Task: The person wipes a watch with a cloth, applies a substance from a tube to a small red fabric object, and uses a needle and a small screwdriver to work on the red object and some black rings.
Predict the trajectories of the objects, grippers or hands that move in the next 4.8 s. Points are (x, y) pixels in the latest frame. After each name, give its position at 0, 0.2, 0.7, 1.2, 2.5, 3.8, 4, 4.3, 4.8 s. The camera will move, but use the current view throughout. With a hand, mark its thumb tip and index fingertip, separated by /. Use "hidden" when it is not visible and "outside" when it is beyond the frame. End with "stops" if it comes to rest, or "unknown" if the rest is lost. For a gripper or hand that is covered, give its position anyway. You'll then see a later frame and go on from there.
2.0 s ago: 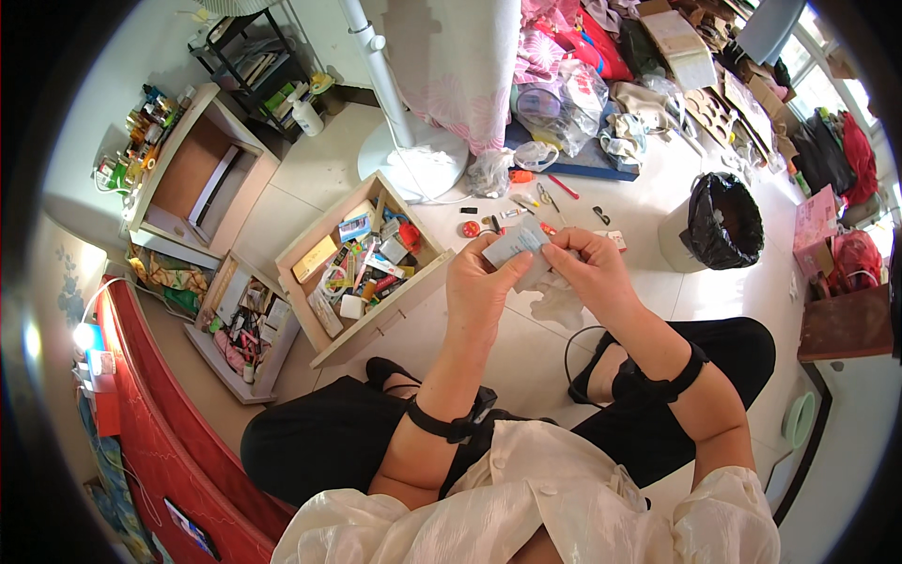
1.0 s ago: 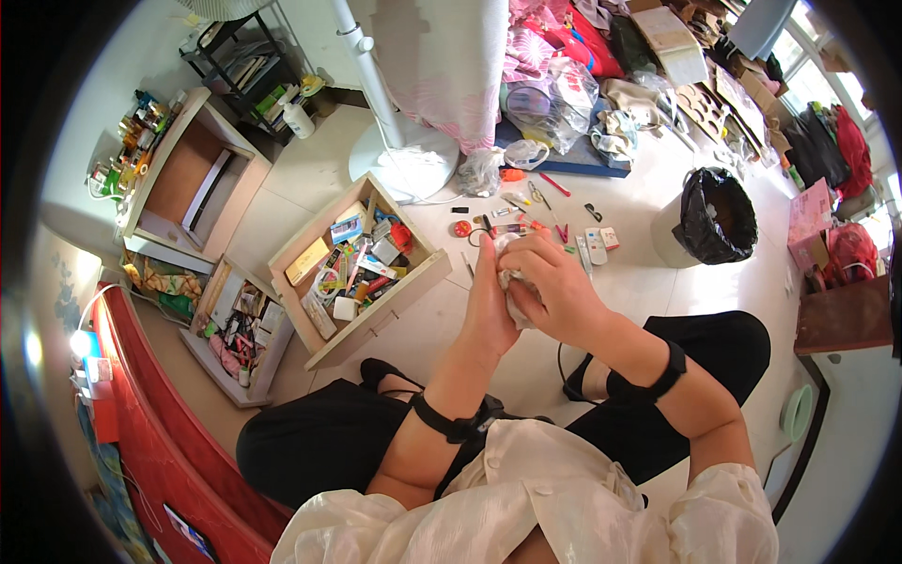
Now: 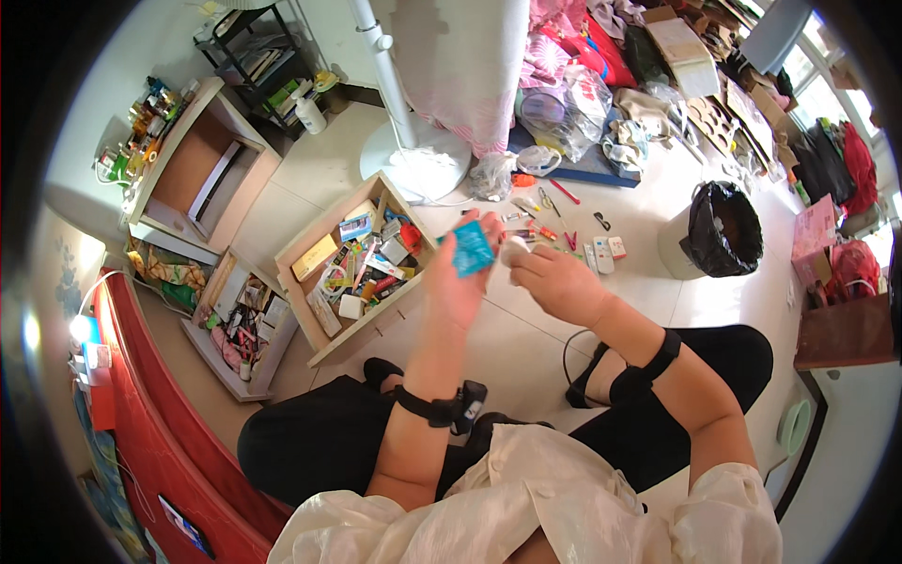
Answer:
white cleaning wipe: (513, 252) hidden hidden hidden hidden (541, 237) (556, 238) (579, 238) (591, 213)
teal and silver sachet: (472, 248) (390, 259) (357, 247) stops
small orange case: (524, 180) (524, 180) (524, 180) (525, 188) (364, 285) stops
round red tin: (468, 233) (468, 233) (468, 233) (468, 233) hidden (523, 263) (517, 272) (536, 265) (527, 253)
left hand: (449, 232)/(475, 217) (377, 241)/(386, 236) (444, 243)/(438, 230) (457, 236)/(461, 230) (417, 241)/(416, 232) (501, 246)/(527, 242) (498, 251)/(525, 245) (549, 273)/(548, 248) (543, 254)/(542, 235)
right hand: (532, 284)/(519, 281) (545, 248)/(544, 246) (536, 206)/(536, 195) (532, 202)/(539, 200) (477, 247)/(482, 237) (543, 211)/(546, 201) (525, 265)/(527, 258) (594, 210)/(599, 205) (585, 221)/(588, 217)

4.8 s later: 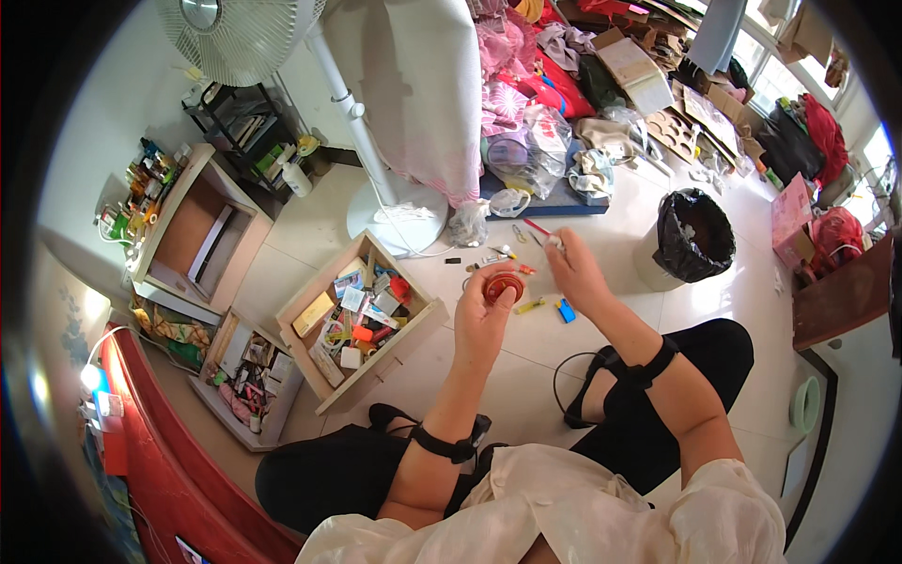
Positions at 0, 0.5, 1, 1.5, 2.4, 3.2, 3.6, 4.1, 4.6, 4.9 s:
white cleaning wipe: (554, 244) (485, 303) (485, 331) (493, 313) (502, 287) (495, 291) (498, 290) (525, 286) hidden hidden
round red tin: (502, 289) (470, 290) (477, 295) (482, 299) (489, 305) (493, 309) (495, 311) (403, 314) hidden hidden
left hand: (511, 287)/(510, 270) (478, 288)/(477, 278) (476, 290)/(482, 287) (483, 290)/(486, 282) (478, 290)/(486, 283) (475, 287)/(499, 279) (474, 288)/(505, 283) (392, 298)/(393, 306) (354, 325)/(351, 324) (386, 302)/(386, 295)
right hand: (549, 252)/(552, 248) (502, 312)/(488, 287) (495, 345)/(479, 341) (511, 313)/(495, 303) (519, 293)/(506, 273) (509, 302)/(507, 280) (516, 296)/(506, 279) (542, 288)/(531, 276) (538, 242)/(544, 241) (508, 279)/(510, 279)

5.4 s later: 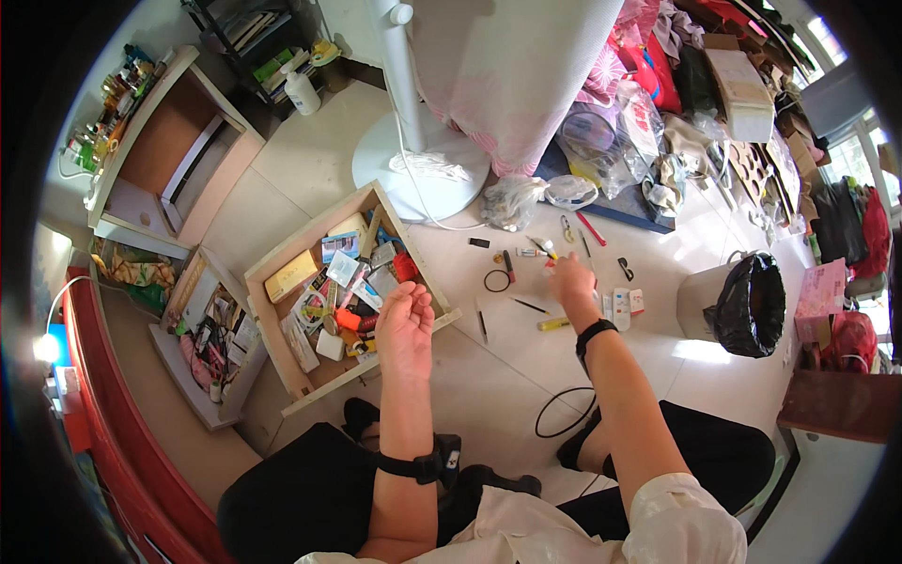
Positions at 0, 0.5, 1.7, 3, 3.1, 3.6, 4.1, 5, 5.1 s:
white cleaning wipe: hidden hidden (646, 362) (653, 334) (607, 388) (577, 407) (598, 377) (575, 377) (595, 365)
bunch of small red and white tubes: (542, 271) (551, 264) (575, 348) (554, 343) (545, 344) (540, 354) (544, 353) (525, 344) (532, 338)
left hand: (406, 294)/(408, 286) (462, 306)/(467, 290) (579, 388)/(581, 352) (547, 363)/(561, 350) (552, 369)/(556, 349) (554, 373)/(553, 348) (556, 380)/(559, 355) (544, 372)/(545, 346) (548, 371)/(550, 346)
right hand: (555, 277)/(560, 270) (543, 274)/(547, 271) (653, 329)/(652, 307) (643, 336)/(655, 312) (598, 391)/(613, 368) (589, 380)/(591, 367) (615, 342)/(597, 347) (600, 383)/(584, 363) (612, 375)/(604, 345)

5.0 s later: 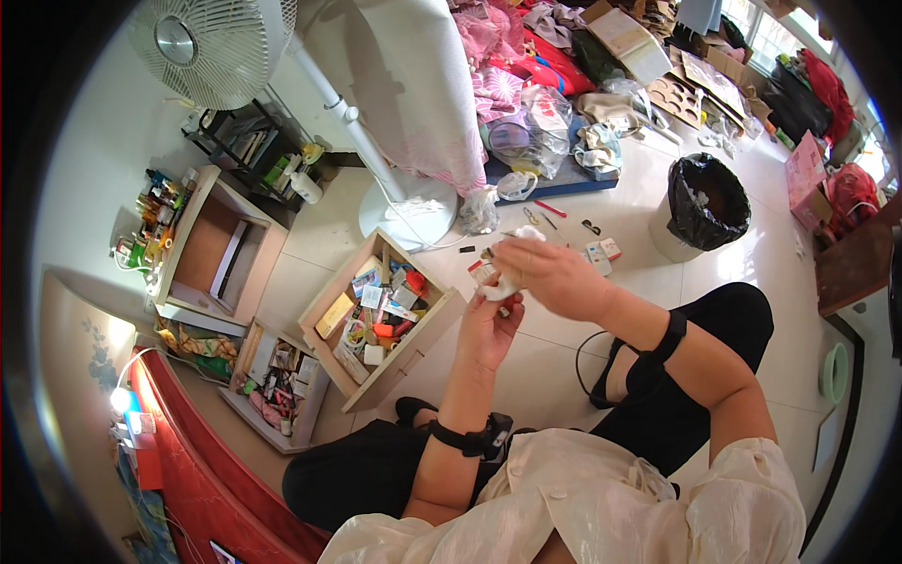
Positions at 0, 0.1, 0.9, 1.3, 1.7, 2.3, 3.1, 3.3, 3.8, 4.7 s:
white cleaning wipe: (507, 271) (518, 259) (528, 266) (518, 273) (527, 263) (497, 294) (545, 257) (547, 270) (496, 319) (521, 273)
bunch of small red and white tubes: (486, 279) (492, 276) (509, 292) (503, 292) (501, 279) (485, 289) (504, 280) (505, 295) (496, 285) (479, 267)
left hand: (503, 290)/(500, 275) (508, 291)/(505, 276) (509, 296)/(508, 279) (501, 293)/(498, 279) (483, 282)/(491, 273) (505, 289)/(495, 274) (484, 276)/(501, 278) (493, 281)/(507, 287) (492, 285)/(500, 277) (481, 277)/(484, 268)
right hand: (532, 273)/(504, 256) (539, 265)/(514, 241) (543, 259)/(532, 241) (540, 281)/(522, 267) (548, 263)/(525, 253) (516, 290)/(495, 272) (545, 262)/(532, 248) (544, 272)/(529, 263) (512, 314)/(484, 298) (525, 278)/(524, 253)

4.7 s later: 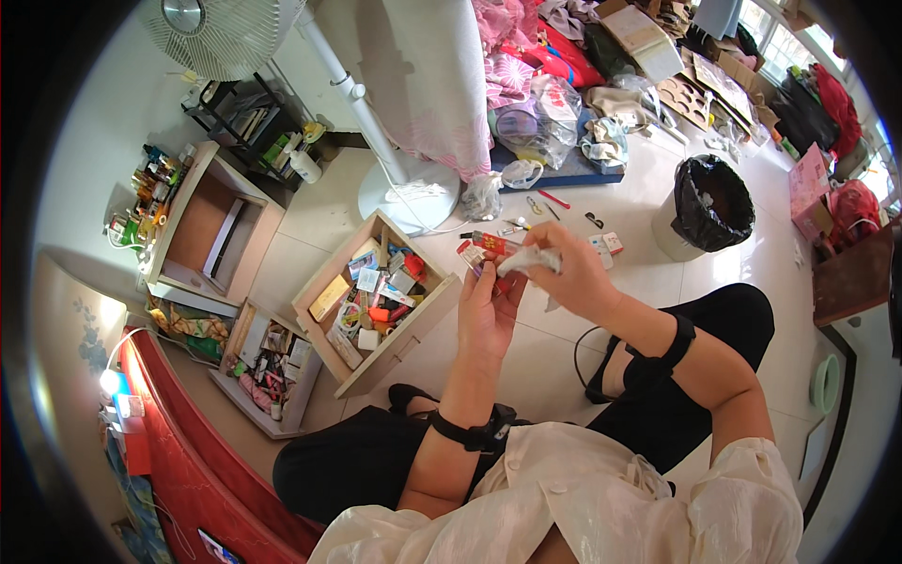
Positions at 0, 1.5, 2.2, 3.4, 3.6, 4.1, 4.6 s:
white cleaning wipe: (530, 261) (529, 257) (541, 282) (503, 268) (501, 267) (559, 233) (582, 185)
bunch of small red and white tubes: (486, 252) (525, 288) (519, 298) (473, 261) (469, 259) (393, 306) hidden
left hand: (487, 263)/(491, 254) (515, 273)/(526, 276) (539, 301)/(542, 292) (478, 261)/(504, 244) (469, 261)/(491, 245) (386, 295)/(387, 291) (357, 306)/(370, 291)
right hand: (534, 267)/(534, 241) (539, 252)/(535, 238) (542, 262)/(532, 257) (526, 295)/(511, 288) (534, 276)/(517, 269) (567, 222)/(563, 217) (589, 176)/(582, 172)

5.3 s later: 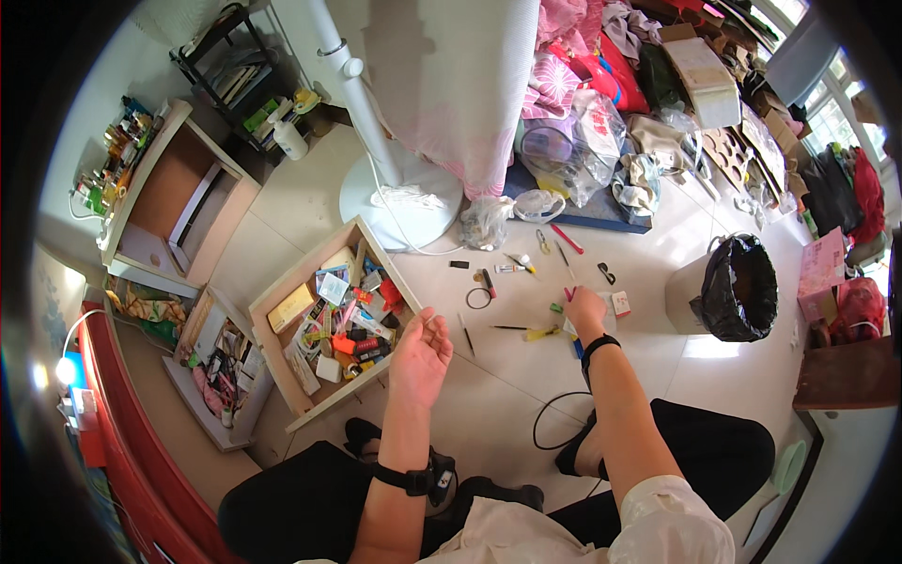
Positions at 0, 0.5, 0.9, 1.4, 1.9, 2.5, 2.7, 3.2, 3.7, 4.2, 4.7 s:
white cleaning wipe: hidden hidden (555, 332) (571, 337) (553, 340) (575, 343) (477, 380) (530, 336) (494, 370) (565, 324) (531, 381)
magenta clothespin: (571, 293) (485, 305) (487, 357) (517, 393) (501, 400) (518, 405) (521, 403) (526, 398) (498, 397) (524, 395) (504, 400)
left hand: (416, 322)/(428, 311) (457, 328)/(469, 318) (504, 355)/(509, 328) (526, 384)/(532, 384) (503, 381)/(517, 365) (506, 382)/(504, 365) (499, 374)/(486, 360) (513, 375)/(499, 353) (520, 381)/(517, 374) (509, 384)/(516, 369) (499, 380)/(507, 368)
right hand: (567, 301)/(576, 300) (509, 304)/(501, 292) (548, 319)/(544, 288) (592, 341)/(575, 315) (582, 358)/(570, 327) (573, 351)/(562, 338) (523, 407)/(514, 385) (550, 357)/(547, 338) (543, 385)/(527, 359) (582, 334)/(575, 315) (537, 379)/(527, 372)

